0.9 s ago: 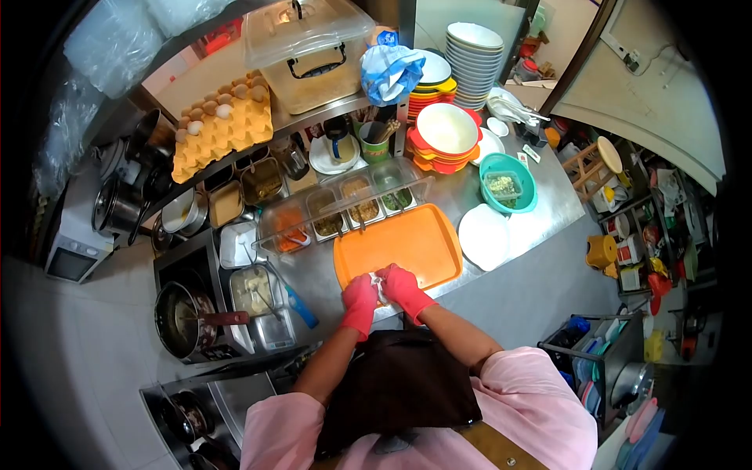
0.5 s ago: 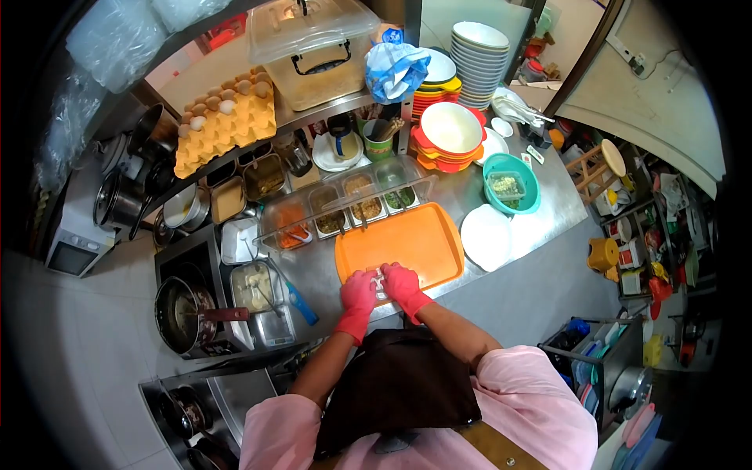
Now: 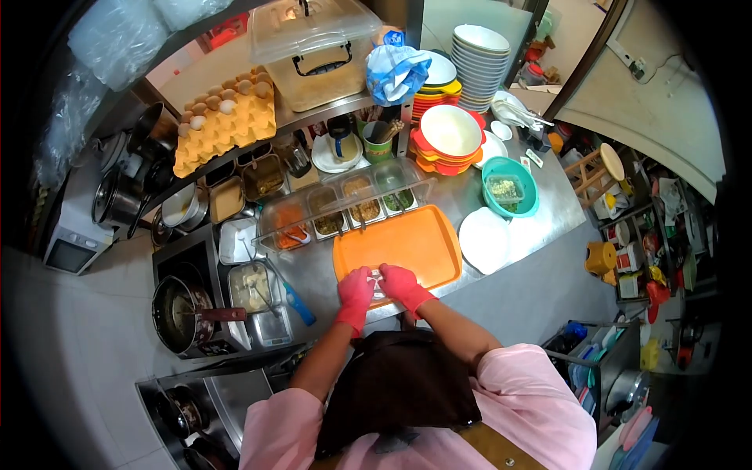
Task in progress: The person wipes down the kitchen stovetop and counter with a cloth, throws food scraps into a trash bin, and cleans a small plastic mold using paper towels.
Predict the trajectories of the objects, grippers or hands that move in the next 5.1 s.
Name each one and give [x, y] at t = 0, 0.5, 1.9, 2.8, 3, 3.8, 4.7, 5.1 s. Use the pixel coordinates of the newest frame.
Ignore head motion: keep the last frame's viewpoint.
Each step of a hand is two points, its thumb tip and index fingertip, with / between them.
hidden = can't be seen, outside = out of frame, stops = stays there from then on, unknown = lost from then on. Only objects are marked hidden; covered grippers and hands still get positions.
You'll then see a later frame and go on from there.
small white plastic mold: [376, 283] [374, 278] [378, 270] [379, 266] [379, 267] [355, 333] outside outside
left hand: [371, 280]/[367, 272] [367, 272]/[365, 273] [373, 283]/[371, 280] [380, 280]/[368, 263] [382, 279]/[365, 258] [362, 345]/[345, 329] outside outside
right hand: [380, 280]/[383, 273] [380, 270]/[383, 269] [389, 288]/[375, 276] [381, 285]/[372, 267] [384, 290]/[375, 266] [367, 319]/[348, 322] outside outside

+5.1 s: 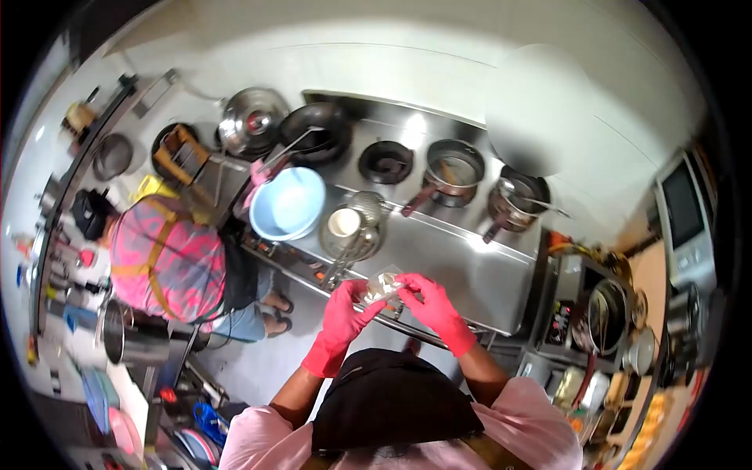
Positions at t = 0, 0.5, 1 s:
small white plastic mold: [382, 288] [323, 266] [285, 257]
left hand: [383, 304]/[364, 292] [323, 286]/[306, 279] [274, 285]/[268, 260]
right hand: [402, 291]/[400, 277] [341, 271]/[348, 231] [291, 266]/[289, 246]

